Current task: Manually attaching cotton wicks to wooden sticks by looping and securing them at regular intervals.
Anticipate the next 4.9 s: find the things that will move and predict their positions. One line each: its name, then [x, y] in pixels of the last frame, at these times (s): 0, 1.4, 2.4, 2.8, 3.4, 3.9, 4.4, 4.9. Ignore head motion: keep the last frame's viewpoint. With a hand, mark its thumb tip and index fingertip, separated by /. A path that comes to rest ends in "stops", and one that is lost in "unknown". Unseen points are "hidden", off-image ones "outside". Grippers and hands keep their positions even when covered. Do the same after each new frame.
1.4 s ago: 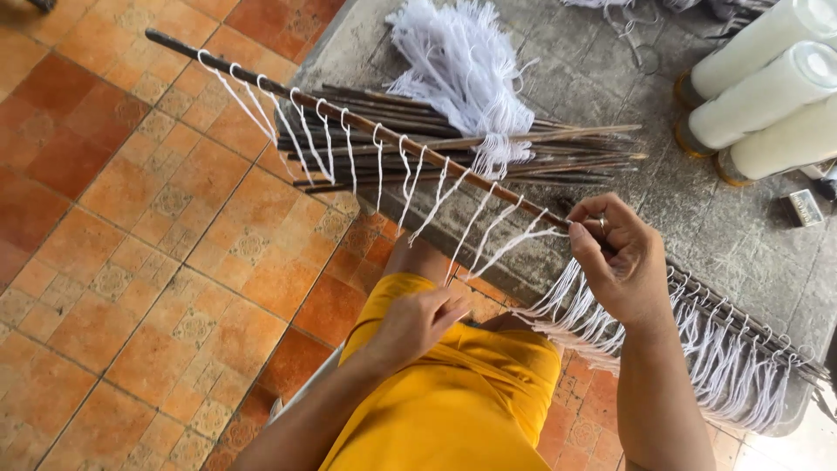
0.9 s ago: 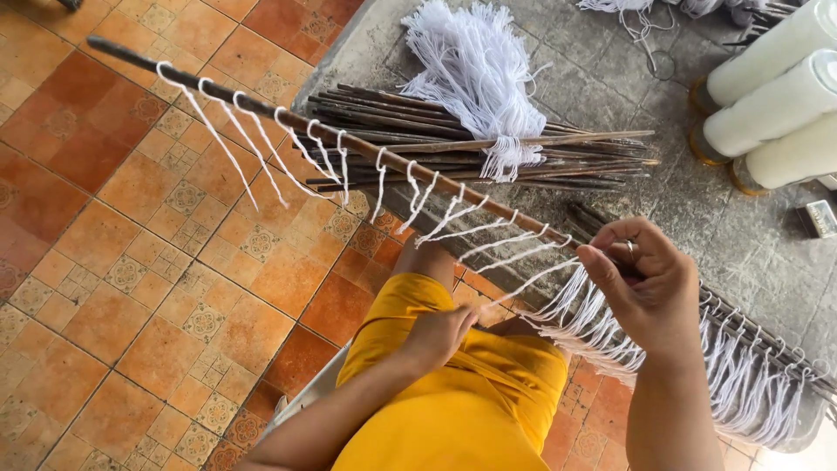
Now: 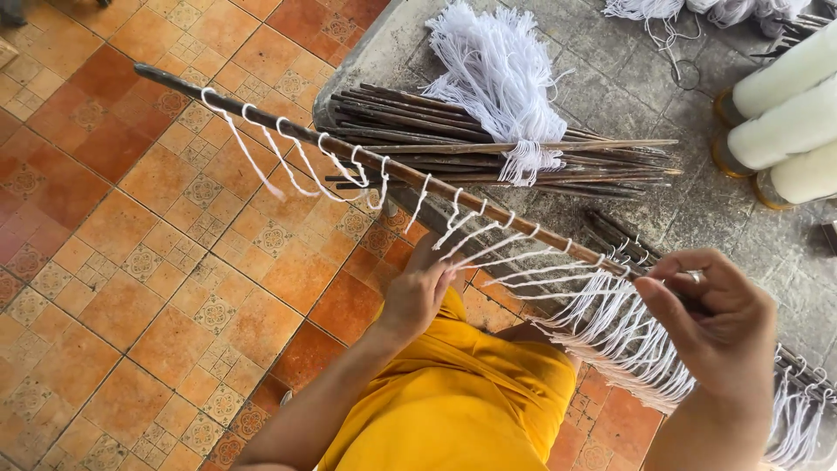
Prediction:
wooden stick with white cotton wicks: [418, 179] [446, 190] [455, 196] [459, 198] [517, 223] [713, 441] outside [811, 339]
left hand: [452, 273]/[451, 277] [355, 188]/[312, 151] [470, 256]/[459, 213] [505, 271]/[515, 229] [522, 261]/[536, 226] [676, 419]/[708, 392] [730, 345]/[720, 335] [698, 299]/[709, 294]
right hand: [643, 292]/[651, 290] [625, 277]/[634, 273] [614, 279]/[621, 277] [624, 276]/[624, 279] [701, 307]/[666, 309] outside [802, 413]/outside [730, 347]/[783, 329]

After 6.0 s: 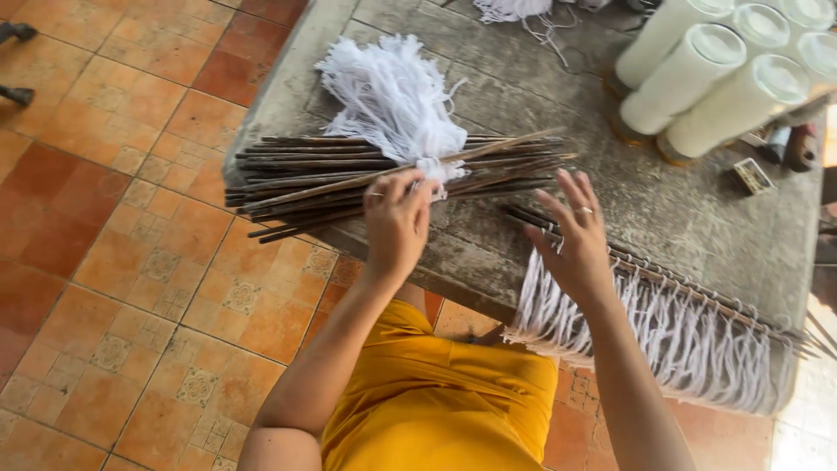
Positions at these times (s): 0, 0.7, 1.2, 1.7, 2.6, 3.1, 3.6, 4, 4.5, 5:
light wooden stick with white cotton wicks: [418, 166] [362, 172] [331, 151] [345, 144] [336, 153] [326, 162] [355, 150] [354, 153] [352, 166] [349, 183]
left hand: [425, 196]/[434, 186] [318, 223]/[307, 217] [469, 325]/[466, 344] [432, 284]/[431, 258] [433, 241]/[437, 243] [470, 273]/[453, 256] [441, 250]/[429, 248] [445, 250]/[452, 250] [404, 229]/[419, 230] [475, 278]/[475, 279]
right hand: [527, 228]/[536, 194] [538, 253]/[527, 223] [477, 269]/[479, 251] [483, 250]/[477, 242] [490, 260]/[485, 251] [468, 263]/[467, 251] [480, 266]/[481, 256] [485, 269]/[486, 259] [495, 277]/[494, 264] [491, 279]/[487, 265]

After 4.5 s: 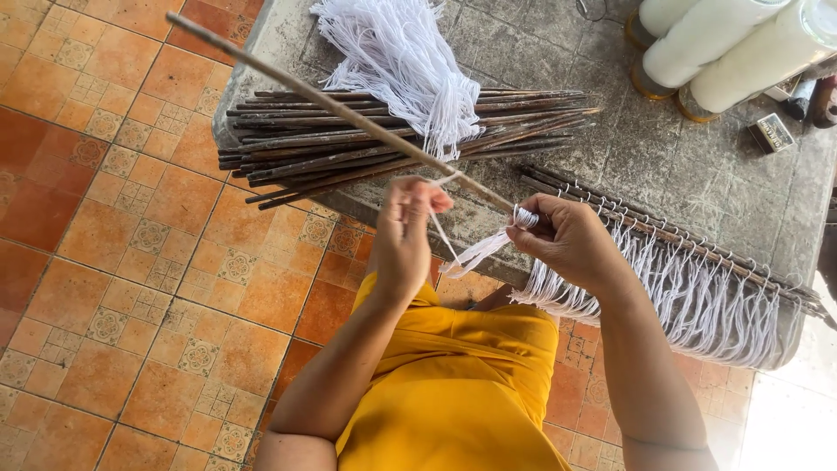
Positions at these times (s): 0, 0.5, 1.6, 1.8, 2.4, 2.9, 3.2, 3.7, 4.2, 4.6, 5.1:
light wooden stick with white cotton wicks: [360, 122] [357, 141] [415, 155] [416, 156] [436, 185] [446, 193] [446, 169] [360, 132] [359, 137] [366, 125] [364, 135]
left hand: [423, 189]/[438, 191] [497, 241]/[496, 243] [388, 200]/[375, 185] [415, 211]/[407, 195] [311, 165]/[302, 121] [281, 153]/[283, 116] [317, 193]/[348, 193] [498, 274]/[496, 232] [474, 235]/[482, 229] [476, 241]/[474, 220] [475, 228]/[481, 217]
right hand: [517, 240]/[515, 226] [513, 242]/[509, 227] [548, 255]/[548, 242] [548, 256]/[549, 242] [573, 273]/[571, 260] [581, 279]/[580, 267] [583, 272]/[578, 259] [529, 256]/[525, 248] [525, 259]/[524, 244] [529, 253]/[530, 241] [532, 253]/[529, 241]

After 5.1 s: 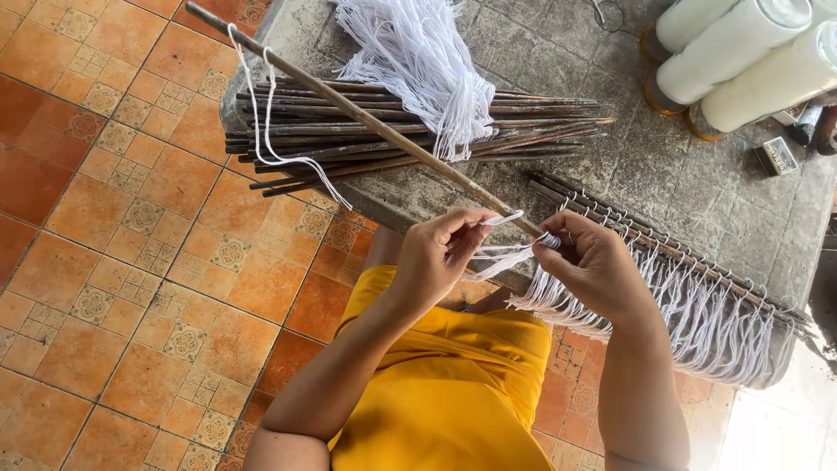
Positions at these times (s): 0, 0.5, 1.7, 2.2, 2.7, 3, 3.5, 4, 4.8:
light wooden stick with white cotton wicks: [379, 128] [383, 129] [363, 134] [377, 122] [388, 138] [409, 142] [427, 164] [414, 146] [373, 146]
left hand: [486, 230]/[493, 219] [487, 225]/[494, 234] [472, 213]/[469, 208] [450, 203]/[460, 194] [466, 218]/[419, 161] [404, 197]/[387, 156] [306, 148]/[314, 114] [355, 270]/[350, 272] [459, 226]/[466, 231]
right hand: [540, 259]/[538, 247] [537, 256]/[535, 242] [522, 264]/[517, 253] [529, 253]/[523, 243] [523, 255]/[520, 242] [539, 256]/[537, 252] [554, 268]/[548, 257] [551, 261]/[547, 251] [526, 266]/[525, 252]

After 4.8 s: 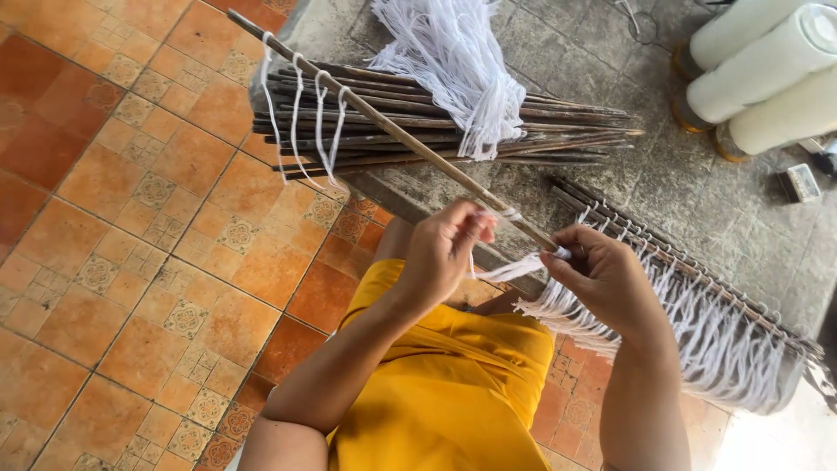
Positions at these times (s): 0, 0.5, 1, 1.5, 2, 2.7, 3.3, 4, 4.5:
light wooden stick with white cotton wicks: [403, 136] [421, 157] [398, 135] [398, 132] [399, 123] [394, 127] [402, 150] [403, 152] [398, 159]
left hand: [484, 223]/[490, 229] [357, 142]/[380, 156] [529, 275]/[533, 252] [501, 242]/[505, 249] [505, 245]/[510, 240] [500, 239]/[504, 240] [399, 175]/[419, 193] [414, 172]/[409, 191] [376, 168]/[410, 210]
right hand: [546, 269]/[546, 255] [556, 273]/[555, 269] [540, 268]/[540, 257] [535, 265]/[535, 247] [527, 253]/[529, 246] [525, 254]/[529, 242] [535, 266]/[534, 252] [539, 268]/[543, 253] [535, 272]/[531, 260]

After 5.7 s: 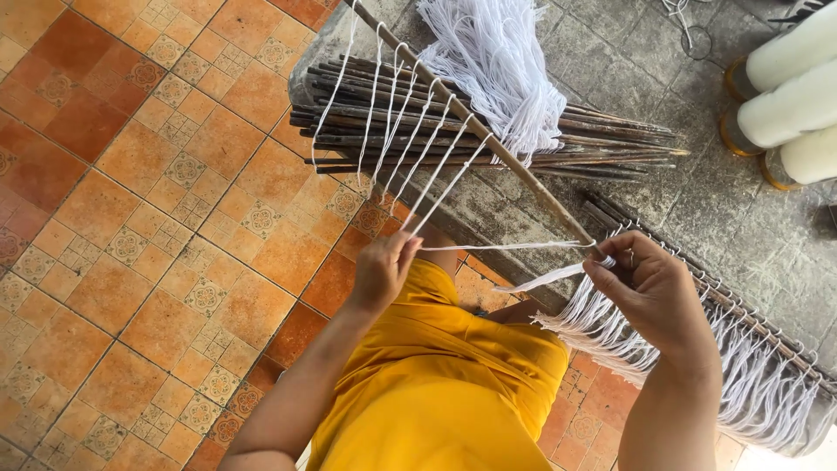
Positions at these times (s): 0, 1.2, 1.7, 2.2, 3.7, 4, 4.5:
light wooden stick with white cotton wicks: [471, 123] [452, 132] [449, 139] [432, 131] [443, 133] [462, 134] [453, 139]
left hand: [414, 241]/[416, 246] [554, 285]/[550, 260] [482, 198]/[482, 200] [534, 254]/[538, 252] [512, 226]/[523, 230] [538, 258]/[529, 253] [528, 240]/[530, 219]
right hand: [589, 273]/[592, 263] [566, 274]/[570, 265] [573, 281]/[580, 272] [565, 277]/[568, 266] [576, 284]/[578, 273] [570, 275]/[580, 263] [569, 271]/[575, 262]

